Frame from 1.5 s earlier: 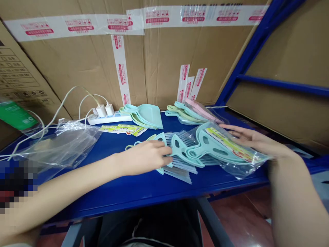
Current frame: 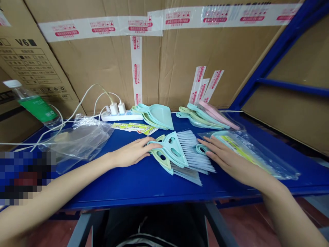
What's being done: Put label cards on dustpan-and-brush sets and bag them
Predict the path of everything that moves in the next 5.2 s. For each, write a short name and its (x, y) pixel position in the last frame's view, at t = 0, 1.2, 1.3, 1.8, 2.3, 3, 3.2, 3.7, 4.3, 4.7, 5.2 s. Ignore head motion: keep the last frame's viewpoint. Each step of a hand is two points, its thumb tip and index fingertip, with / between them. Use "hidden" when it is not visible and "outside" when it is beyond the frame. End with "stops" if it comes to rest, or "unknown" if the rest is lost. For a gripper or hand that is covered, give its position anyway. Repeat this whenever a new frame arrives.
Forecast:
teal dustpan: (160, 115) (160, 115) (160, 115) (160, 115) (162, 115) (129, 121) (114, 145) (127, 164) (125, 176) (126, 173) (126, 173)
teal hand brush: (178, 148) (177, 139) (176, 138) (176, 136) (177, 139) (176, 141) (175, 141) (171, 146) (130, 160) (127, 165) (125, 164)
pile of teal and green hand brushes: (176, 163) (172, 149) (171, 148) (170, 146) (173, 150) (170, 148) (170, 148) (170, 148) (170, 148) (170, 148) (166, 150)
left hand: (150, 154)/(162, 149) (150, 141)/(165, 136) (150, 146)/(161, 133) (147, 140)/(155, 133) (155, 120)/(155, 122) (122, 134)/(119, 138) (100, 160)/(105, 163) (113, 187)/(121, 185) (98, 153)/(104, 164) (102, 164)/(110, 161) (96, 168)/(110, 162)
right hand: (203, 152)/(194, 140) (162, 163)/(160, 132) (167, 162)/(161, 132) (162, 154)/(159, 131) (170, 138)/(165, 130) (172, 136)/(165, 132) (172, 135)/(166, 130) (159, 140)/(154, 134) (108, 164)/(102, 160) (131, 148)/(127, 142) (159, 136)/(159, 139)

